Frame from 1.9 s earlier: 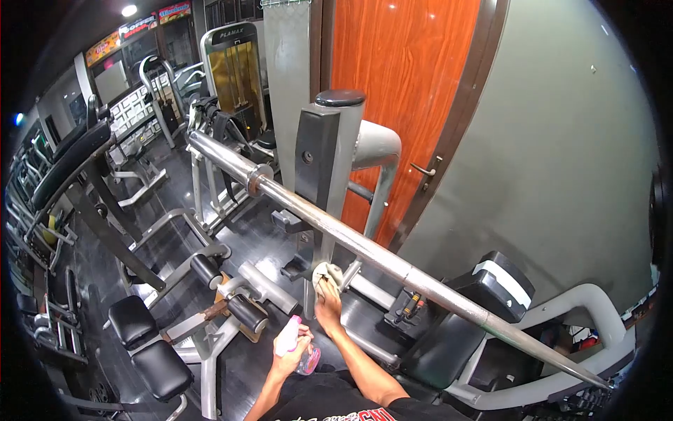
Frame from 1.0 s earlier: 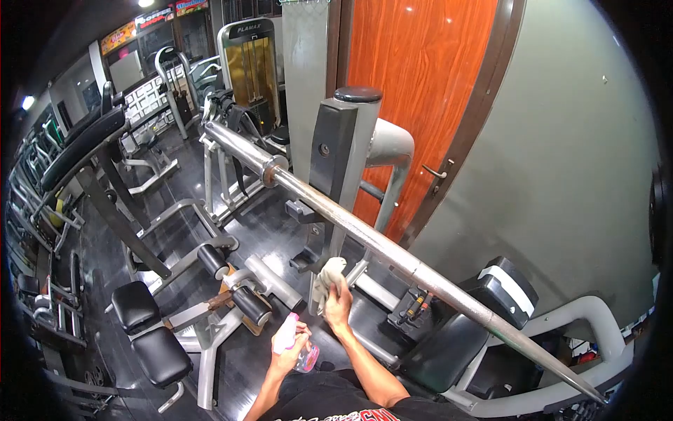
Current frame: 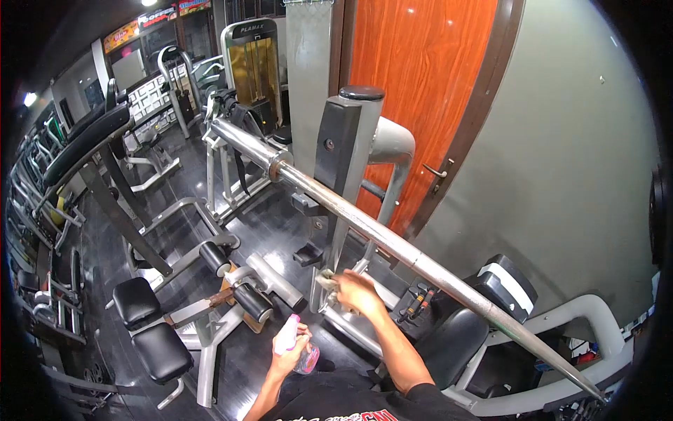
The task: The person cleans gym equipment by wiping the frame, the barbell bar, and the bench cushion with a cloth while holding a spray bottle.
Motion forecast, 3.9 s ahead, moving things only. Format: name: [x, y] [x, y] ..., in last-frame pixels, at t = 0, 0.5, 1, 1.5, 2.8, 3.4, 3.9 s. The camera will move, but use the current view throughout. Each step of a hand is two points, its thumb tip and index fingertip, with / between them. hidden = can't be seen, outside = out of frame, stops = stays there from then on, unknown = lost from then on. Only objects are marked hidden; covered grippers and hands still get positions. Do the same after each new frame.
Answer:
beige cleaning cloth: [328, 281] [296, 244] [299, 241] [337, 269] [300, 244] [343, 277] [339, 232]
right hand: [338, 289]/[338, 279] [309, 257]/[303, 242] [310, 265]/[307, 245] [341, 271]/[346, 266] [318, 263]/[307, 246] [350, 282]/[351, 267] [328, 256]/[331, 235]

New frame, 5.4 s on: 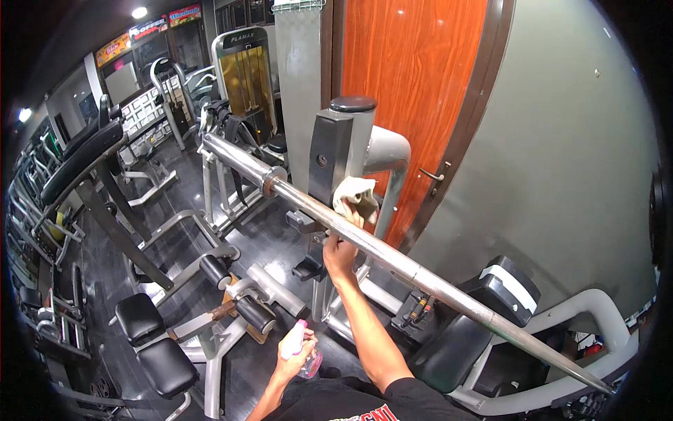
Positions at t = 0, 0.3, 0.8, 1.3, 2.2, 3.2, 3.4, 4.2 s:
beige cleaning cloth: [354, 197] [337, 259] [360, 173] [340, 267] [349, 268] [375, 214] [379, 158] [362, 202]
pink spray bottle: [304, 350] [304, 345] [302, 350] [312, 347] [311, 338] [307, 334] [303, 338] [300, 340]
left hand: [313, 342]/[311, 333] [315, 338]/[313, 329] [312, 341]/[310, 332] [324, 339]/[323, 329] [319, 330]/[317, 321] [316, 326]/[314, 317] [310, 329]/[308, 319] [306, 331]/[303, 320]
right hand: [339, 228]/[343, 209] [338, 278]/[334, 259] [344, 202]/[346, 183] [350, 275]/[344, 265] [358, 266]/[357, 254] [380, 232]/[379, 215] [362, 190]/[369, 163] [355, 223]/[359, 212]

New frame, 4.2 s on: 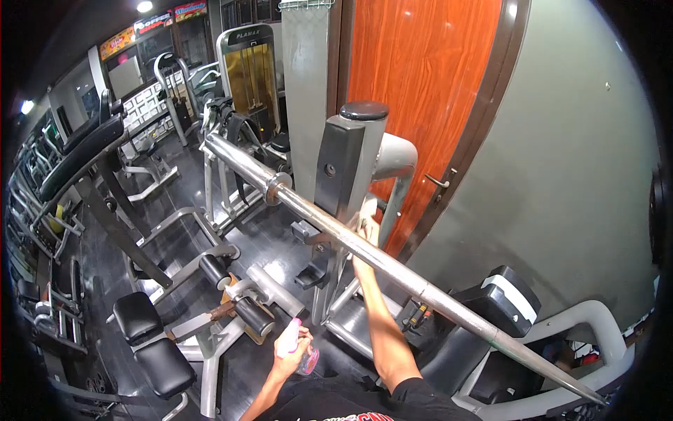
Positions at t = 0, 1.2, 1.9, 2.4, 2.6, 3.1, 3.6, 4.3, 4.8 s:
beige cleaning cloth: [368, 209] [346, 272] [359, 362] [365, 393] [363, 402] [367, 357] [337, 288] [346, 284] [350, 257]
pink spray bottle: [301, 348] [300, 368] [302, 371] [298, 372] [298, 375] [307, 373] [316, 378] [299, 374] [303, 377]
left hand: [308, 339]/[305, 328] [308, 359]/[306, 350] [317, 362]/[314, 356] [310, 366]/[309, 364] [309, 369]/[307, 366] [322, 371]/[321, 366] [328, 380]/[327, 374] [315, 373]/[313, 368] [316, 376]/[315, 372]
right hand: [360, 231]/[364, 219] [349, 274]/[357, 260] [367, 365]/[369, 349] [374, 396]/[378, 383] [371, 406]/[375, 393] [383, 355]/[375, 346] [327, 300]/[332, 287] [330, 299]/[334, 287] [356, 248]/[358, 235]

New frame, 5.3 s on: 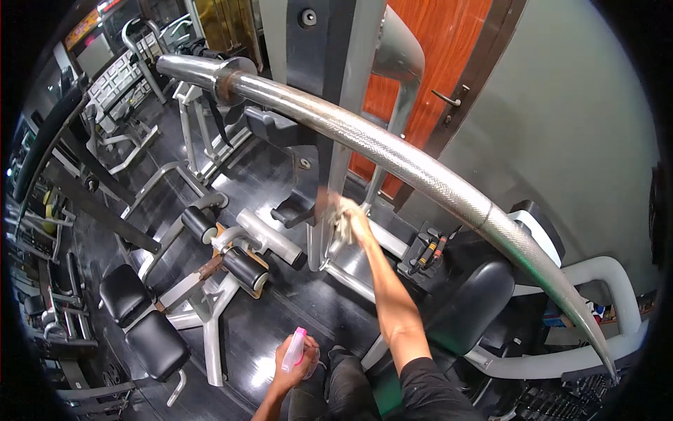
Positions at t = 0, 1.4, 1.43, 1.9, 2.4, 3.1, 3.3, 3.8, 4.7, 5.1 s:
beige cleaning cloth: [342, 222] [329, 255] [321, 258] [336, 234] [301, 273] [320, 240] [303, 248] [314, 242] [348, 258] [348, 193]
pink spray bottle: [296, 352] [274, 362] [271, 361] [261, 355] [256, 355] [253, 357] [252, 358] [260, 362] [276, 355] [282, 352]
left hand: [316, 349]/[311, 347] [289, 362]/[287, 358] [287, 362]/[286, 358] [276, 358]/[275, 355] [273, 358]/[272, 353] [269, 358]/[268, 353] [267, 360]/[266, 355] [274, 364]/[273, 358] [290, 355]/[288, 349] [297, 350]/[294, 344]
right hand: [349, 209]/[339, 199] [309, 271]/[308, 253] [309, 272]/[308, 255] [317, 251]/[329, 236] [311, 279]/[316, 265] [299, 255]/[296, 235] [302, 263]/[307, 242] [304, 259]/[304, 240] [370, 258]/[362, 244] [353, 197]/[363, 184]

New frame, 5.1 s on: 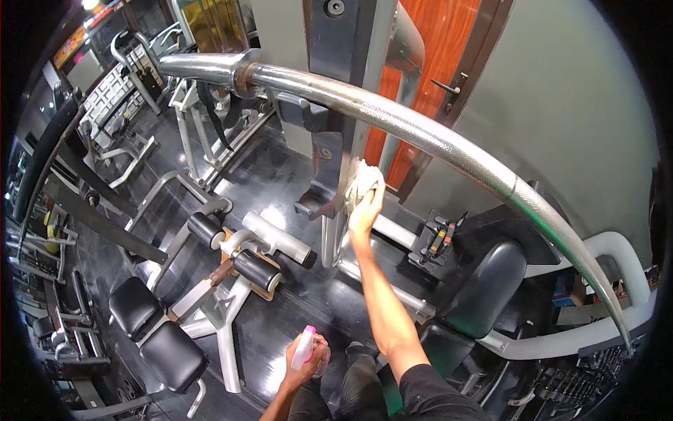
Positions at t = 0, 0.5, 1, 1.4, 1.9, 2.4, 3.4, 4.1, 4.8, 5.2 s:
beige cleaning cloth: [362, 184] [378, 166] [335, 255] [358, 201] [354, 168] [357, 228] [382, 106] [341, 234] [334, 240] [348, 227]
pink spray bottle: [309, 349] [309, 347] [305, 343] [309, 341] [314, 340] [315, 337] [311, 341] [254, 348] [254, 354] [247, 342]
left hand: [324, 347]/[320, 340] [322, 343]/[320, 338] [319, 340]/[316, 334] [322, 338]/[319, 332] [325, 337]/[322, 330] [327, 334]/[324, 327] [323, 336]/[319, 329] [265, 348]/[265, 344] [265, 356]/[266, 351] [258, 343]/[259, 340]
right hand: [367, 188]/[376, 175] [374, 174]/[394, 159] [349, 249]/[351, 240] [345, 221]/[347, 200] [354, 195]/[365, 169] [367, 220]/[373, 208] [377, 137]/[372, 131] [333, 248]/[334, 242] [325, 254]/[324, 240] [336, 246]/[344, 235]

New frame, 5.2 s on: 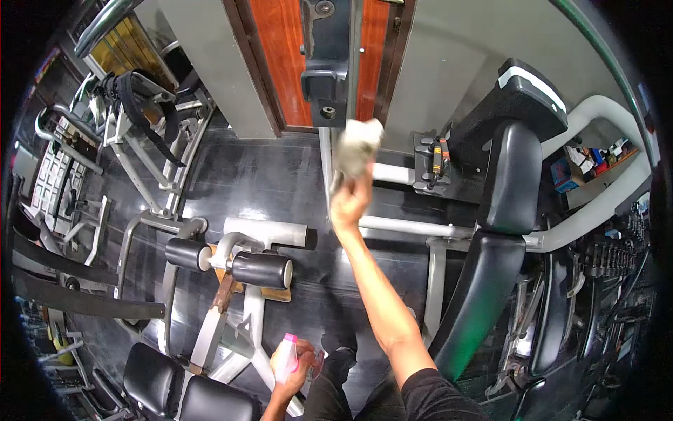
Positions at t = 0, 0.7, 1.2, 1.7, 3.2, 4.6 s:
beige cleaning cloth: [355, 151] [366, 159] [352, 180] [353, 136] [589, 250] hidden
pink spray bottle: [294, 359] [286, 351] [302, 344] [295, 364] [596, 311] [591, 49]
left hand: [308, 352]/[307, 349] [295, 344]/[290, 336] [315, 338]/[310, 331] [309, 358]/[305, 348] [611, 283]/[611, 196] [611, 74]/[593, 35]
right hand: [349, 181]/[354, 162] [361, 177]/[365, 165] [346, 191]/[349, 184] [351, 150]/[350, 140] [606, 265]/[596, 234] unknown

